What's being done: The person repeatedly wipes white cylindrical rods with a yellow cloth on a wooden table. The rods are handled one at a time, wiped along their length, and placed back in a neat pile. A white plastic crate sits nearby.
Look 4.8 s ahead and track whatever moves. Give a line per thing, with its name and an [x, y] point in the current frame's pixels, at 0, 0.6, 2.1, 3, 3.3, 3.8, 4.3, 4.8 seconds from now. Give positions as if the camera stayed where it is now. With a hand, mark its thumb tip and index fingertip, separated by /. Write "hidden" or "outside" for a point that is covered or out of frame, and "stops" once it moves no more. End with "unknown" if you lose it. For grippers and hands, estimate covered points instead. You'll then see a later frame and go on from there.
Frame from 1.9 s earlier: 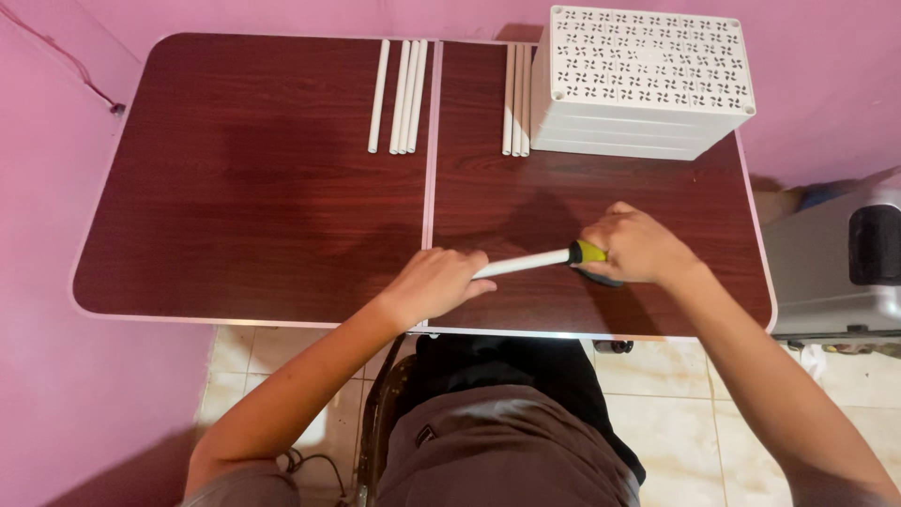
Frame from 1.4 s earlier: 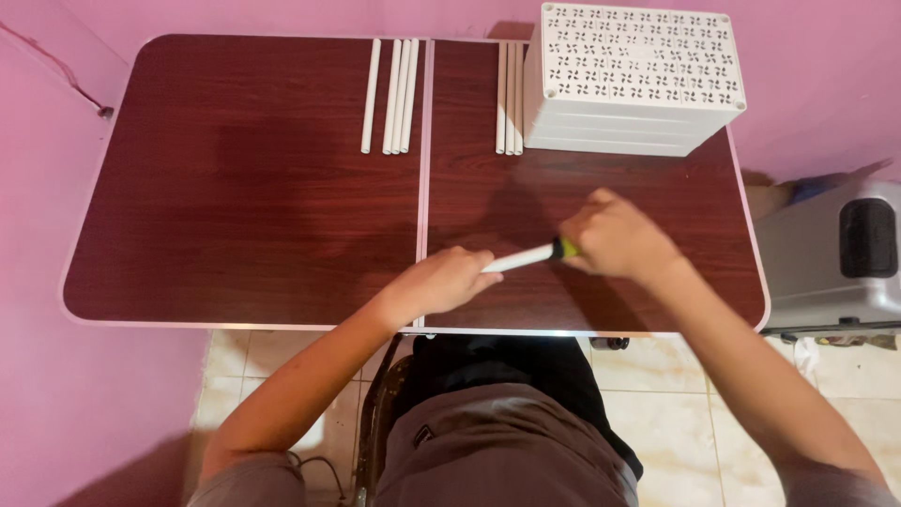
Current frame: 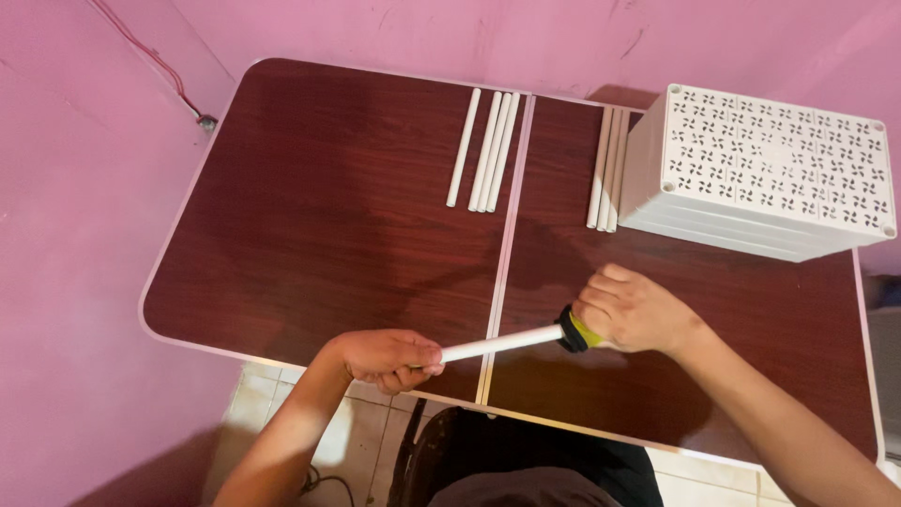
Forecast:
yellow and black cloth: [579, 330] [576, 306] [557, 304] [710, 358] [732, 355] [756, 369] [835, 413] [694, 418]
white cylindrical rod: [481, 348] [426, 163] [472, 158] [467, 170] stops
white cylindrical rod: [600, 168] [600, 168] [600, 168] [589, 180] [584, 176] [607, 193] [685, 366] [718, 429]
left hand: [435, 359]/[419, 373] [408, 217]/[417, 212] [472, 190]/[455, 175] [588, 219]/[591, 198] [571, 216]/[574, 191] [569, 259]/[581, 229] [642, 366]/[650, 357] [669, 406]/[659, 403]
right hand: [587, 326]/[585, 313] [575, 294]/[572, 290] [559, 285]/[550, 287] [747, 358]/[715, 338] [770, 360]/[747, 328] [794, 382]/[766, 342] [846, 433]/[876, 371] [681, 442]/[702, 385]

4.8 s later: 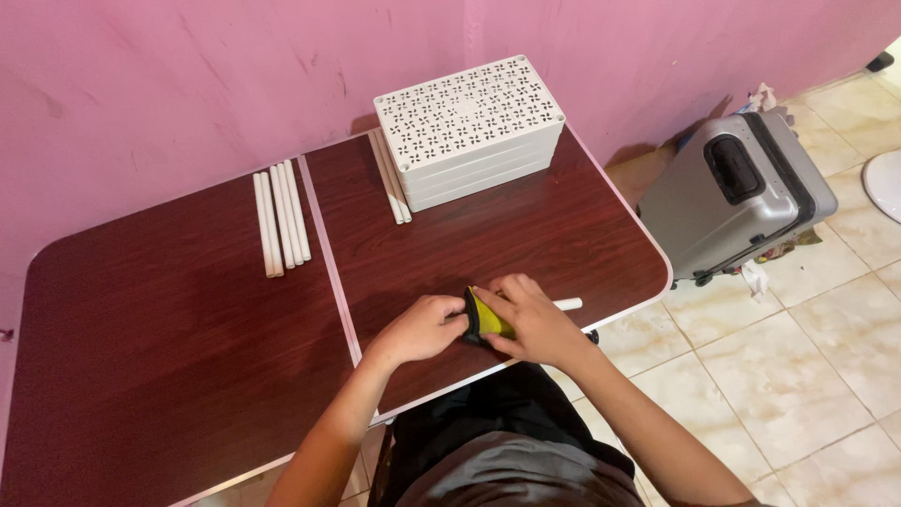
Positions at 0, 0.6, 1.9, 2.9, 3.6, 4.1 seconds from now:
yellow and black cloth: [486, 315] [470, 343] [473, 338] [463, 334] [466, 324] [482, 313]
white cylindrical rod: [515, 313] [493, 334] [497, 330] [481, 327] [488, 316] [505, 301]
left hand: [466, 318]/[467, 320] [456, 351]/[441, 348] [453, 360]/[443, 349] [445, 347]/[433, 348] [449, 333]/[437, 333] [470, 325]/[457, 327]
right hand: [492, 339]/[474, 288] [468, 365]/[455, 323] [468, 357]/[458, 318] [460, 349]/[449, 317] [463, 335]/[455, 305] [484, 326]/[478, 301]

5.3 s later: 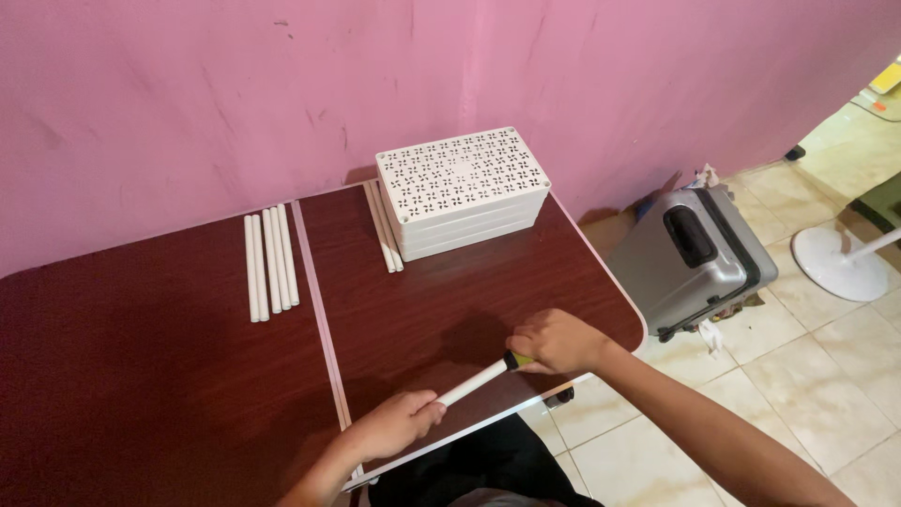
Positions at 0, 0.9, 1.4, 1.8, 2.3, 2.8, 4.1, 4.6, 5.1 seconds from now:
yellow and black cloth: [518, 361] [475, 388] [474, 352] [509, 316] [529, 327] [510, 352] [458, 337] [456, 353] [458, 370]
white cylindrical rod: [469, 386] [440, 400] [486, 336] [474, 354] [473, 359] [458, 374] [392, 270] [385, 279] [401, 283]
left hand: [443, 409]/[436, 427] [431, 417]/[417, 419] [470, 371]/[464, 385] [447, 377]/[452, 392] [442, 394]/[427, 392] [428, 401]/[412, 399] [436, 338]/[412, 327] [430, 353]/[411, 335] [433, 363]/[419, 343]
right hand: [517, 372]/[520, 351] [470, 405]/[481, 376] [480, 353]/[467, 338] [511, 316]/[503, 303] [526, 338]/[528, 317] [506, 366]/[514, 343] [488, 341]/[485, 298] [477, 351]/[476, 340] [478, 363]/[476, 346]

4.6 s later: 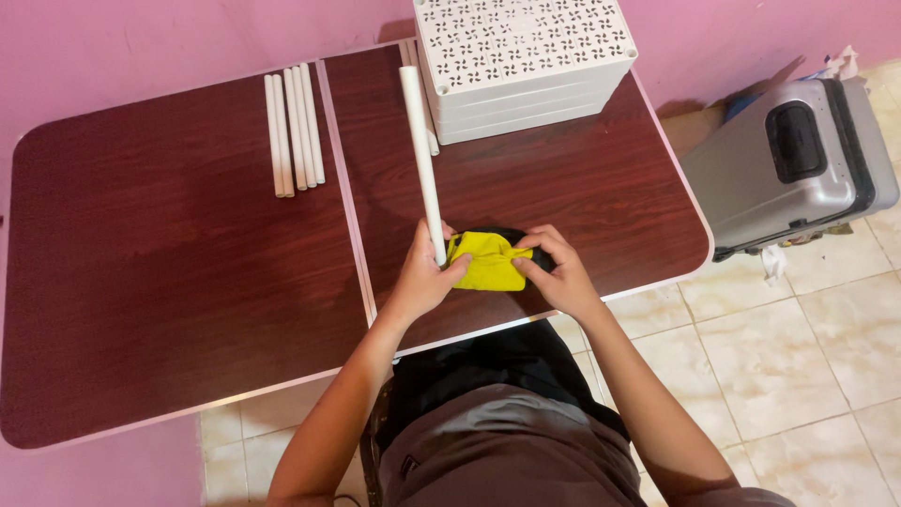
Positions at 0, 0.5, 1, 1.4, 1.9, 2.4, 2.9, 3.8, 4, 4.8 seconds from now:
yellow and black cloth: [496, 261] [495, 278] [501, 300] [535, 240] [478, 308] [478, 284] [501, 298] [501, 264] [524, 249] [492, 286]
white cylindrical rod: [425, 168] [443, 174] [490, 180] [480, 244] [499, 280] [504, 273] [473, 295] [496, 276] [472, 287] [510, 268]
left hand: [467, 256]/[449, 234] [469, 267]/[456, 245] [475, 278]/[473, 249] [457, 283]/[453, 287] [455, 302]/[451, 310] [469, 301]/[455, 310] [459, 315]/[443, 323] [468, 290]/[462, 313] [448, 303]/[445, 323] [475, 295]/[462, 287]
right hand: [518, 261]/[519, 249] [517, 273]/[518, 255] [503, 303]/[485, 291] [554, 246]/[546, 230] [492, 321]/[482, 302] [489, 295]/[458, 283] [512, 300]/[489, 277] [515, 265]/[489, 265] [538, 252]/[516, 250] [501, 285]/[483, 270]

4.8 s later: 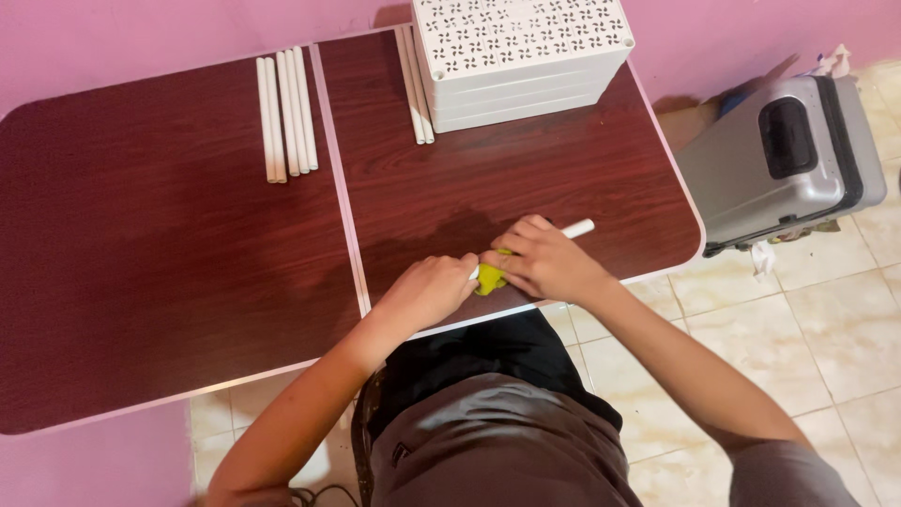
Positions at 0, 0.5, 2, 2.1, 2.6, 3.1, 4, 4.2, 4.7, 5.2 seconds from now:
yellow and black cloth: [493, 275] [533, 233] [516, 258] [503, 281] [503, 262] [528, 282] [502, 306] [500, 295] [531, 259] [544, 305]
white cylindrical rod: [511, 258] [476, 279] [485, 221] [492, 233] [509, 262] [482, 282] [516, 293] [521, 276] [492, 296] [483, 306]
left hand: [476, 284]/[463, 276] [459, 293]/[450, 311] [469, 255]/[485, 229] [471, 271]/[483, 243] [481, 279]/[481, 278] [458, 295]/[452, 286] [479, 309]/[481, 299] [494, 304]/[487, 285] [480, 314]/[491, 295] [430, 318]/[468, 291]
right hand: [502, 273]/[484, 258] [545, 235]/[533, 232] [519, 272]/[511, 234] [508, 293]/[497, 255] [517, 264]/[503, 249] [534, 289]/[524, 263] [510, 315]/[502, 290] [503, 299]/[496, 283] [543, 258]/[535, 251] [553, 317]/[540, 287]

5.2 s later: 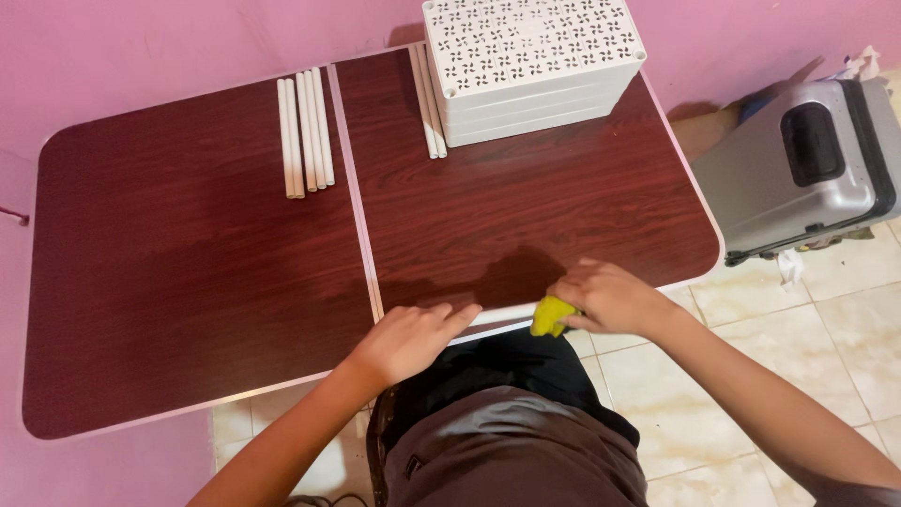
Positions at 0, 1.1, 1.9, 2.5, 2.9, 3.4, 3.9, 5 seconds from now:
yellow and black cloth: [555, 314] [529, 276] [540, 207] [455, 210] [452, 215] [448, 215] [447, 213] [501, 211]
white cylindrical rod: [493, 315] [495, 310] [275, 193] [255, 136] [274, 129] stops
left hand: [440, 327]/[478, 301] [488, 320]/[497, 315] [282, 252]/[298, 244] [271, 176]/[259, 168] [291, 164]/[282, 158] [295, 160]/[284, 156] [297, 161]/[280, 155] [470, 204]/[469, 191]
right hand: [564, 326]/[550, 296] [542, 275]/[531, 271] [547, 213]/[550, 191] [455, 210]/[451, 203] [452, 215]/[450, 204] [448, 215]/[447, 204] [448, 215]/[447, 202] [541, 201]/[504, 192]

